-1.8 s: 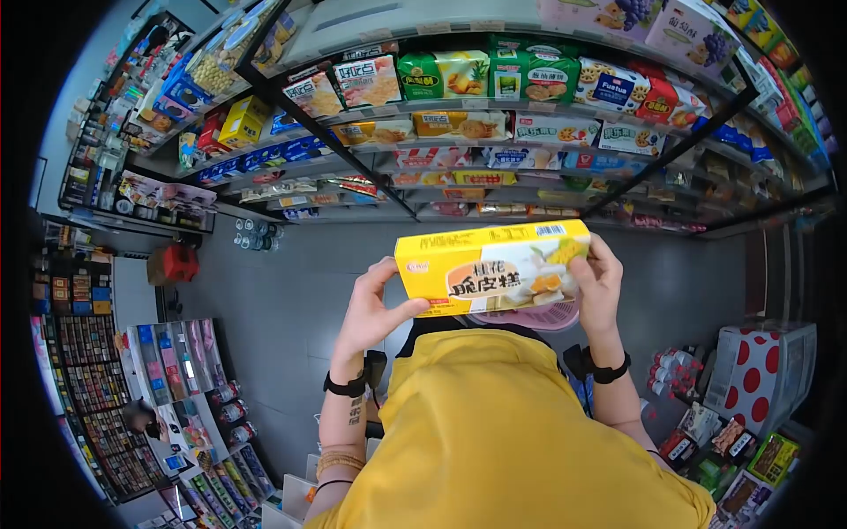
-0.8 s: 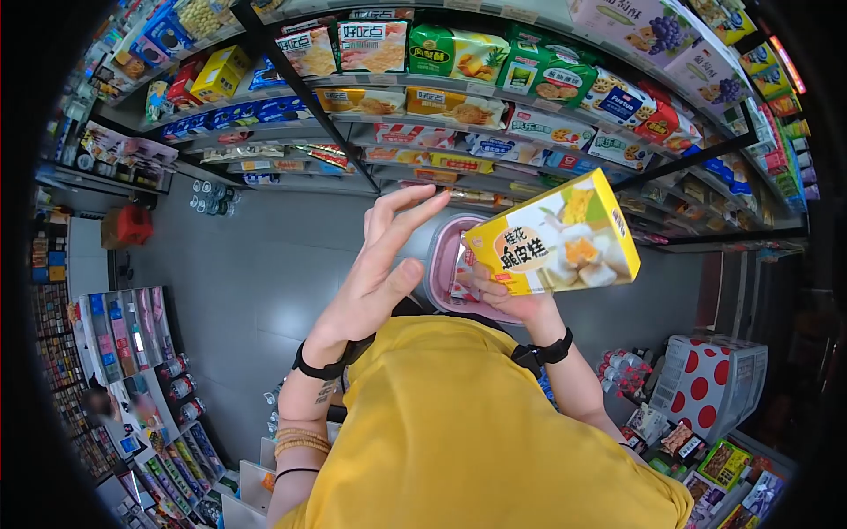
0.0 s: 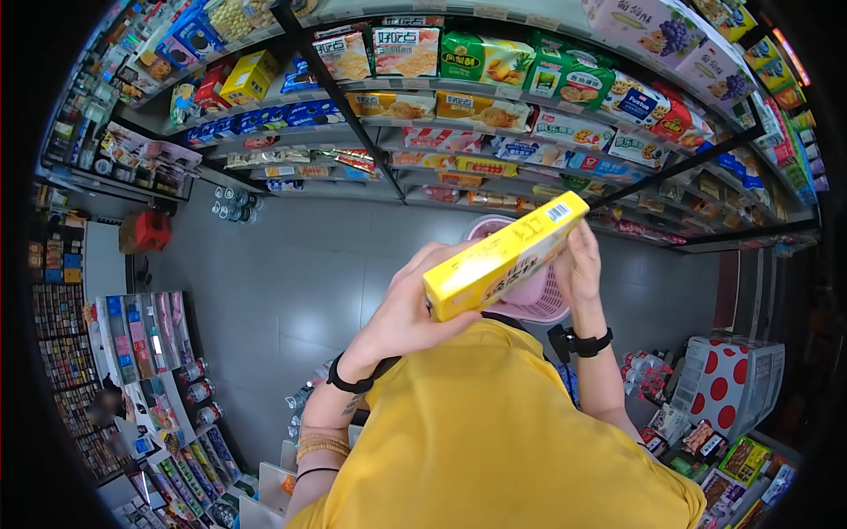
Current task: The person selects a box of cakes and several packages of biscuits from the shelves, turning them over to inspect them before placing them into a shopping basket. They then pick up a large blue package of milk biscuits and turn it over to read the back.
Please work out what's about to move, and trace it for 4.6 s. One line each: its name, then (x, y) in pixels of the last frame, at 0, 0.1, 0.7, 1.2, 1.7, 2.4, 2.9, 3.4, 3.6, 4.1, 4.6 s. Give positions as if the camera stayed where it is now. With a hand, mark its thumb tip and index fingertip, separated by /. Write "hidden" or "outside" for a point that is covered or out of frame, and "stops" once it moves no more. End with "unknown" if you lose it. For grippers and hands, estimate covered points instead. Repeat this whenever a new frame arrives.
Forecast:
yellow cake box: (507, 257) (506, 258) (457, 264) (480, 203) outside outside stops
left hand: (472, 322)/(476, 249) (462, 310)/(469, 255) (425, 296)/(415, 268) (438, 234)/(432, 207) outside outside outside (671, 314)/(750, 229) (670, 320)/(736, 303) (673, 281)/(775, 333) (693, 359)/(783, 311)
right hand: (575, 229)/(560, 203) (579, 236)/(567, 201) (529, 275)/(532, 240) (551, 290)/(555, 267) (562, 300)/(566, 289) (527, 315)/(534, 308) (546, 318)/(550, 310) (547, 310)/(552, 304) (547, 308)/(553, 302) (545, 317)/(549, 311) (541, 322)/(546, 317)

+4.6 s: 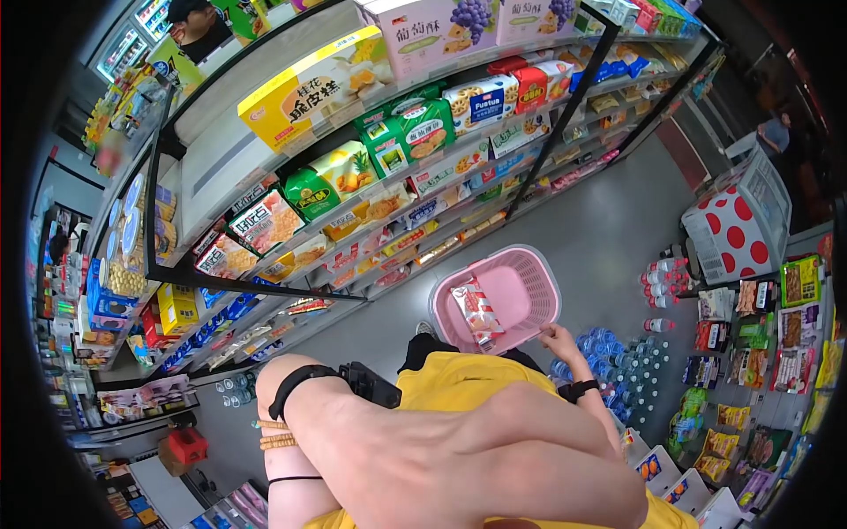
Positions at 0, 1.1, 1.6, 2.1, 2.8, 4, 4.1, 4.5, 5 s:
red-and-white striped wafer packs: (476, 311) (476, 311) (476, 311) (476, 311) (479, 314) (466, 390) (467, 402) (427, 426) (321, 378)
left hand: outside/(629, 493) (391, 334)/(382, 335) (386, 407)/(382, 410) (409, 442)/(407, 443) (398, 434)/(397, 434) (436, 405)/(437, 348) (437, 422)/(436, 370) (400, 439)/(392, 409) (285, 390)/(285, 362)
right hand: (539, 338)/(541, 329) (518, 329)/(518, 324) (504, 325)/(507, 316) (478, 324)/(494, 305) (481, 323)/(488, 309) (476, 415)/(475, 373) (478, 425)/(475, 383) (446, 447)/(435, 401) (363, 408)/(371, 330)

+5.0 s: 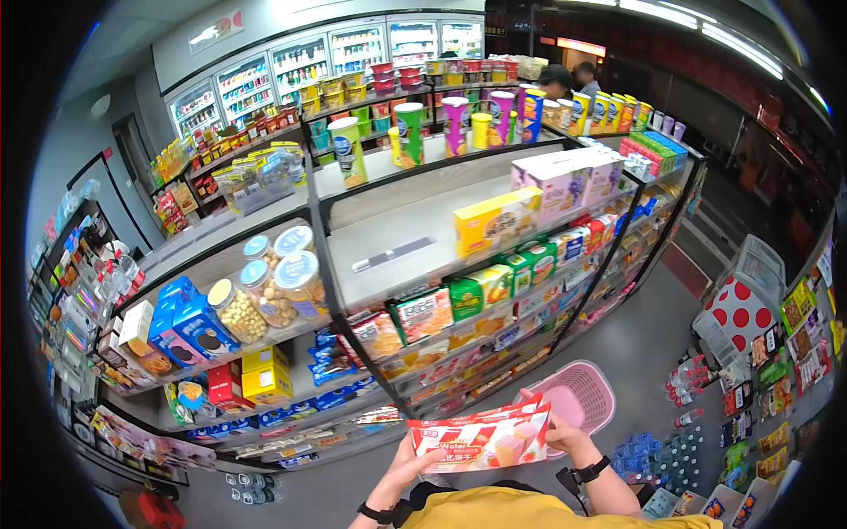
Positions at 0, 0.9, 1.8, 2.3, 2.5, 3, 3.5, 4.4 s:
red-and-white striped wafer packs: (479, 439) (432, 398) (394, 232) (398, 241) (397, 251) stops
left hand: (444, 452)/(437, 430) (402, 423)/(381, 392) (357, 262)/(326, 218) (361, 272)/(346, 230) (356, 276)/(345, 236) (357, 282)/(355, 238) (360, 278)/(351, 235) (361, 274)/(353, 230)
right hand: (544, 438)/(525, 394) (476, 393)/(468, 364) (442, 230)/(437, 179) (445, 237)/(435, 197) (443, 244)/(435, 205) (446, 239)/(430, 208) stops

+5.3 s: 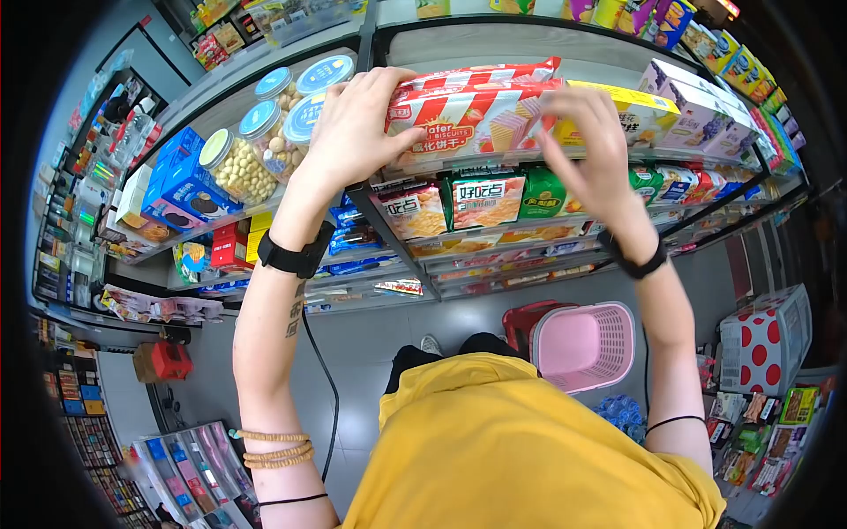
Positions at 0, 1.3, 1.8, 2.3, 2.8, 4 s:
red-and-white striped wafer packs: (472, 116) (486, 108) (486, 110) (486, 104) (485, 107) (454, 108)
left hand: (419, 127)/(414, 76) (451, 172)/(440, 92) (446, 175)/(433, 102) (440, 168)/(427, 101) (440, 166)/(439, 92) (425, 122)/(396, 79)
right hand: (541, 140)/(550, 115) (530, 368)/(536, 366) (520, 368)/(526, 367) (518, 396)/(521, 395) (522, 419)/(527, 419) (539, 399)/(556, 388)

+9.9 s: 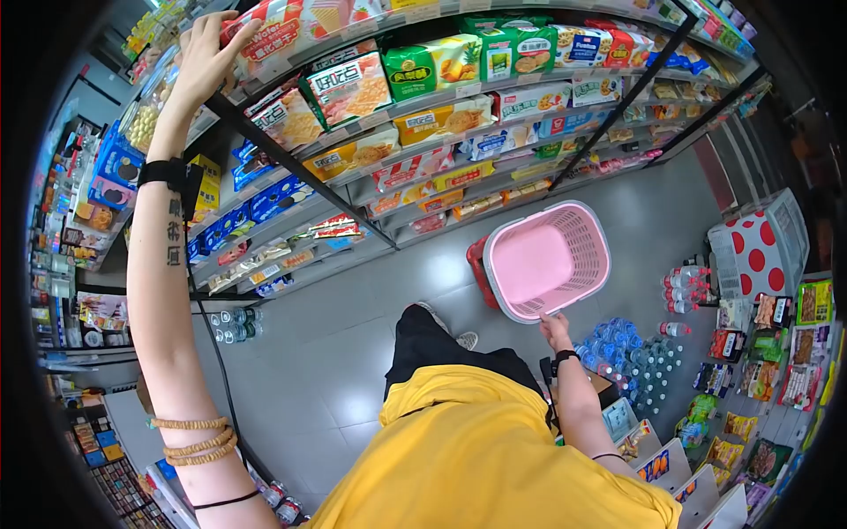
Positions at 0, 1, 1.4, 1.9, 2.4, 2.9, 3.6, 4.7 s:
yellow-and-white biscuit pack: (352, 155) (352, 155) (365, 149) (365, 153) (416, 222) (522, 298) (549, 265) (566, 273)
left hand: (248, 31)/(232, 11) (385, 157)/(373, 128) (381, 157)/(363, 138) (353, 168)/(357, 140) (409, 236)/(424, 208) (536, 319)/(531, 275) (376, 158)/(360, 133) (360, 145)/(347, 143)
right hand: (541, 313)/(555, 311) (540, 372)/(537, 371) (538, 357)/(536, 355) (538, 357)/(536, 356) (522, 307)/(532, 283) (545, 315)/(543, 267) (566, 274)/(574, 254) (584, 287)/(592, 270)

